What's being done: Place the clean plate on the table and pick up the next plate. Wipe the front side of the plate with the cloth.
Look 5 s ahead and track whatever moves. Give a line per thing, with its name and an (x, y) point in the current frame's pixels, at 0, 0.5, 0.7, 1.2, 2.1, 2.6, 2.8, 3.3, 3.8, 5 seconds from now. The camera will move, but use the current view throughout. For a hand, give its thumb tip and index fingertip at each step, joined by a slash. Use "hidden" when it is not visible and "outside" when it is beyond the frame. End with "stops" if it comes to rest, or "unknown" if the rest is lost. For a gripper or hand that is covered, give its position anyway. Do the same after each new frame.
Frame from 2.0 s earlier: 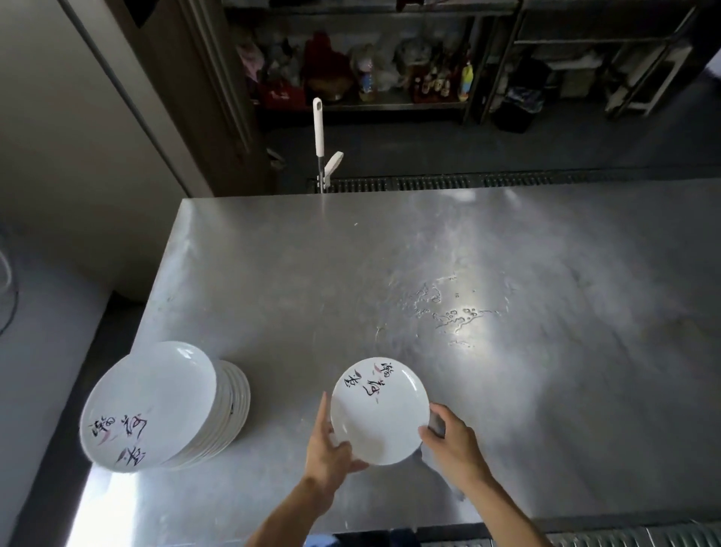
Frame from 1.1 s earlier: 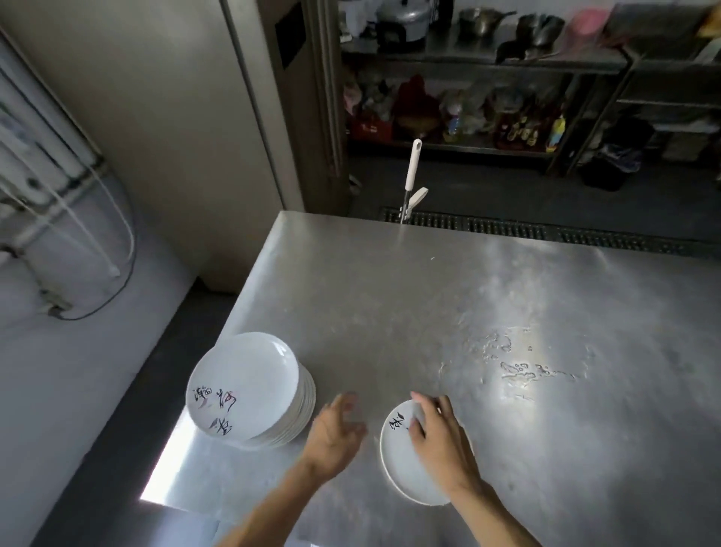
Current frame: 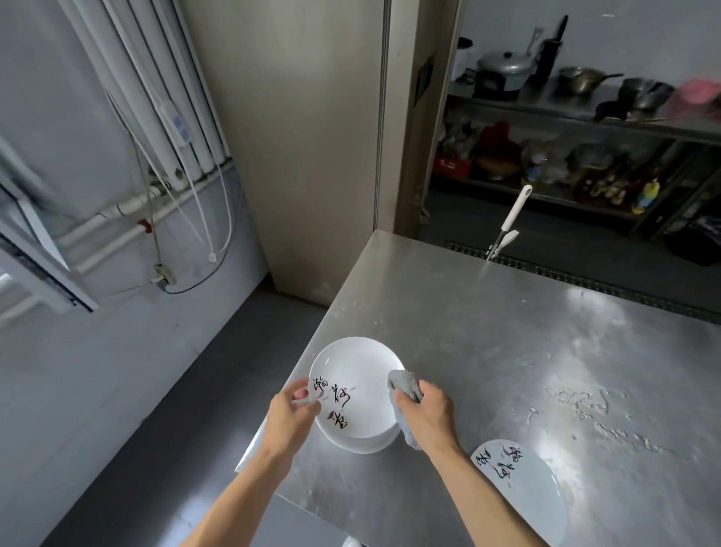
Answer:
white plate with calligraphy: (357, 387) (361, 383) (377, 379) (430, 383) (445, 407) (432, 399) (446, 419) (446, 420) (451, 421) (431, 420)
grey cloth: (404, 396) (414, 394) (441, 373) (430, 361) (435, 363) (455, 365) (454, 358) (454, 354) (477, 363) (473, 369)
left hand: (314, 410)/(324, 383) (326, 409)/(324, 381) (338, 405)/(336, 377) (391, 401)/(390, 371) (403, 417)/(399, 389) (384, 407)/(392, 378) (388, 419)/(404, 391) (384, 421)/(400, 391) (401, 408)/(411, 373) (400, 408)/(406, 380)
right hand: (400, 394)/(413, 407) (411, 387)/(428, 402) (439, 364)/(451, 378) (423, 384)/(420, 365) (432, 379)/(425, 360) (461, 384)/(451, 369) (452, 377)/(445, 362) (464, 373)/(447, 358) (482, 376)/(466, 365) (474, 382)/(460, 368)

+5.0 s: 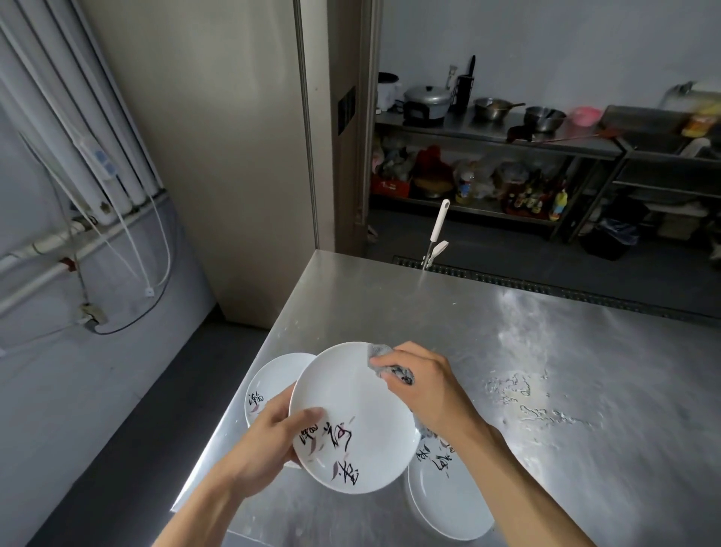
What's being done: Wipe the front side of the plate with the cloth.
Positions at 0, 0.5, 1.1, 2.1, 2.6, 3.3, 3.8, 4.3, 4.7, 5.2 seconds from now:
white plate with calligraphy: (355, 417) (353, 404) (357, 407) (354, 387) (363, 403) (351, 387) (347, 392) (360, 396) (365, 413) (357, 386)
grey cloth: (386, 363) (396, 365) (401, 371) (402, 356) (406, 366) (403, 368) (400, 369) (407, 362) (407, 368) (413, 381)
left hand: (320, 409)/(328, 383) (325, 408)/(327, 382) (311, 429)/(317, 366) (316, 423)/(318, 365) (313, 410)/(326, 370) (317, 420)/(325, 376) (303, 401)/(316, 349) (314, 410)/(322, 357) (316, 416)/(336, 371) (315, 410)/(320, 360)
right hand: (389, 375)/(375, 364) (392, 372)/(382, 361) (399, 383)/(386, 369) (399, 369)/(388, 355) (403, 379)/(389, 366) (397, 381)/(387, 366) (397, 378)/(382, 367) (398, 376)/(387, 365) (404, 380)/(389, 368) (405, 393)/(393, 382)

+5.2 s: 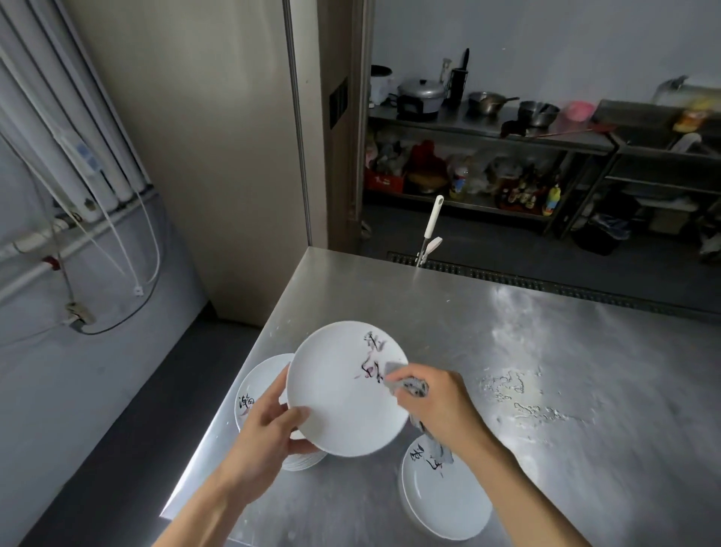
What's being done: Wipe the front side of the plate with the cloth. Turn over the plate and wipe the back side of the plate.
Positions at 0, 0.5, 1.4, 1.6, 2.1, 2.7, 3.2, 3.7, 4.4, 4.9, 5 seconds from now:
white plate with calligraphy: (349, 389) (358, 396) (356, 396) (350, 389) (392, 414) (426, 448) (421, 425) (401, 415) (389, 419) (368, 402) (369, 404)
grey cloth: (407, 383) (405, 365) (408, 365) (412, 392) (449, 416) (485, 440) (484, 424) (449, 397) (412, 386) (385, 405) (393, 398)
left hand: (307, 414)/(312, 362) (304, 405)/(319, 361) (310, 410)/(328, 381) (307, 412)/(325, 382) (360, 443)/(360, 413) (394, 458)/(400, 444) (388, 463)/(427, 461) (384, 417)/(391, 401) (359, 414)/(371, 398) (340, 398)/(351, 383) (340, 399)/(353, 384)
right hand: (398, 395)/(386, 384) (399, 377)/(387, 366) (398, 377)/(389, 368) (402, 397)/(391, 388) (437, 424)/(432, 392) (474, 449)/(460, 420) (469, 421)/(454, 397) (435, 390)/(435, 390) (401, 387)/(400, 375) (372, 409)/(369, 388) (383, 402)/(379, 382)

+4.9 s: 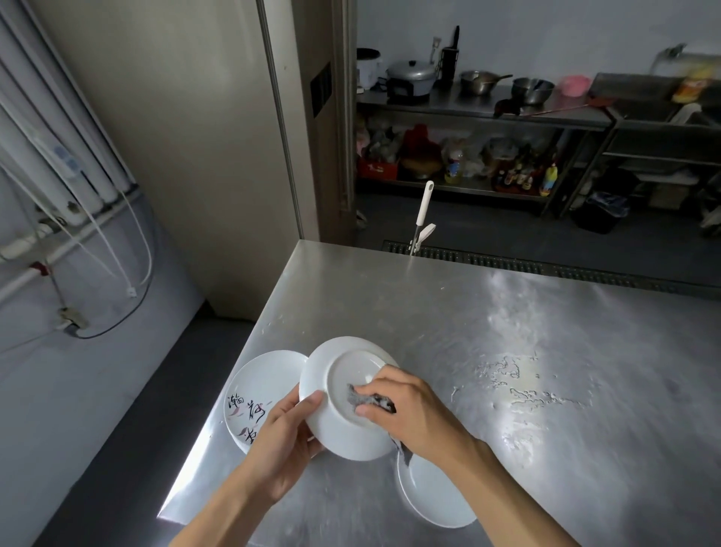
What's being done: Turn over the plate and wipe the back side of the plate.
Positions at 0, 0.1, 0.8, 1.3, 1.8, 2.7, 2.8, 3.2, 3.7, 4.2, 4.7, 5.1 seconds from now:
white plate with calligraphy: (354, 398) (355, 400) (369, 433) (368, 442) (359, 434) (356, 439) (359, 448) (364, 434) (349, 428) (357, 424) (340, 425) (356, 422)
grey cloth: (372, 400) (379, 393) (393, 369) (397, 379) (397, 379) (398, 385) (391, 388) (378, 375) (370, 368) (383, 363) (388, 374) (381, 367)
left hand: (325, 396)/(337, 380) (325, 397)/(339, 380) (332, 419)/(343, 392) (341, 434)/(335, 415) (332, 425)/(329, 384) (332, 437)/(335, 395) (338, 441)/(339, 405) (341, 433)/(337, 400) (324, 422)/(322, 386) (336, 427)/(330, 389) (317, 425)/(315, 385) (336, 430)/(329, 390)
right hand: (358, 405)/(356, 384) (369, 397)/(365, 378) (368, 367)/(364, 349) (373, 379)/(367, 362) (374, 384)/(368, 365) (375, 390)/(371, 372) (365, 397)/(358, 377) (382, 366)/(367, 345) (384, 391)/(374, 356) (393, 376)/(383, 345) (399, 395)/(385, 363) (393, 385)/(376, 354)

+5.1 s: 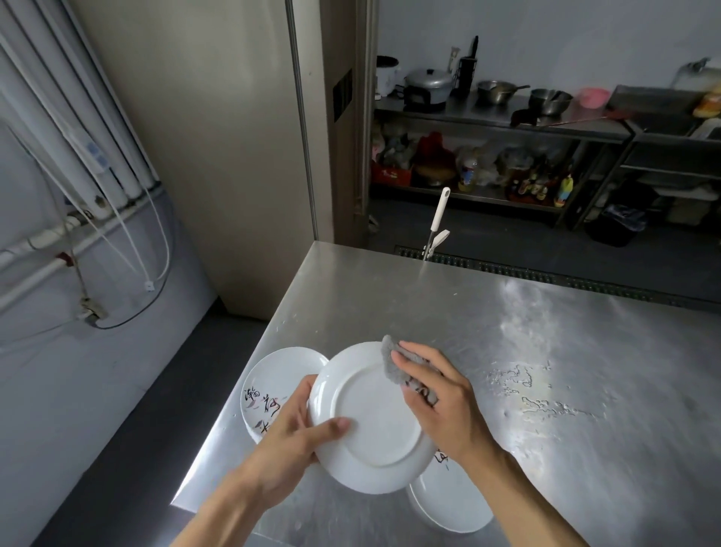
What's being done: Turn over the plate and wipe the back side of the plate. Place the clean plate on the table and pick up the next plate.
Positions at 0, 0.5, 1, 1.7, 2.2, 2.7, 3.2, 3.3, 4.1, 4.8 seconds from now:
white plate with calligraphy: (373, 417) (363, 419) (362, 411) (352, 415) (352, 394) (404, 420) (450, 461) (450, 453) (461, 481) (457, 469)
grey cloth: (399, 365) (400, 374) (393, 367) (400, 372) (419, 391) (455, 464) (515, 443) (518, 454) (514, 523) (513, 497)
left hand: (354, 423)/(347, 385) (340, 421)/(336, 386) (337, 415)/(331, 377) (328, 415)/(325, 379) (337, 404)/(319, 372) (405, 493)/(407, 432) (385, 441)/(407, 408) (392, 454)/(403, 422) (406, 480)/(411, 477) (403, 480)/(416, 476)
right hand: (410, 383)/(394, 352) (412, 394)/(397, 362) (407, 383)/(392, 352) (408, 388)/(395, 358) (420, 398)/(412, 379) (443, 419)/(436, 410) (484, 427)/(477, 416) (493, 444)/(491, 441) (508, 487)/(491, 460) (517, 476)/(512, 466)

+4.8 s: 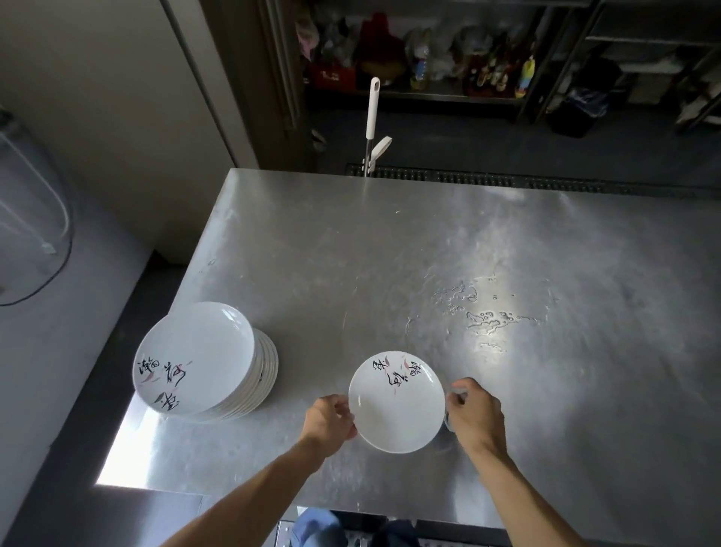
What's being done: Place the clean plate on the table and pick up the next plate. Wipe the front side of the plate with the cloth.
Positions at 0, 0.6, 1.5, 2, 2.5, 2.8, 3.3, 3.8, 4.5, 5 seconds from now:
white plate with calligraphy: (194, 358) (194, 358) (205, 357) (208, 354) (219, 341) (260, 337) (278, 346) (271, 346) (277, 333) (265, 327)
grey cloth: (452, 415) (298, 357) (239, 360) (243, 358) (242, 330) (221, 302) (229, 302) (261, 294) (293, 291) (298, 290)
left hand: (342, 417)/(356, 411) (232, 380)/(238, 357) (139, 387)/(144, 373) (136, 384)/(138, 365) (158, 380)/(152, 345) (186, 370)/(184, 334) (204, 371)/(206, 321) (193, 379)/(197, 317) (211, 350)/(210, 301) (209, 354)/(205, 301)
right hand: (455, 395)/(452, 385) (300, 352)/(300, 333) (249, 345)/(240, 343) (252, 345)/(245, 344) (257, 329)/(246, 318) (217, 324)/(211, 300) (243, 314)/(234, 306) (274, 300)/(248, 296) (307, 295)/(282, 291) (311, 296)/(295, 293)

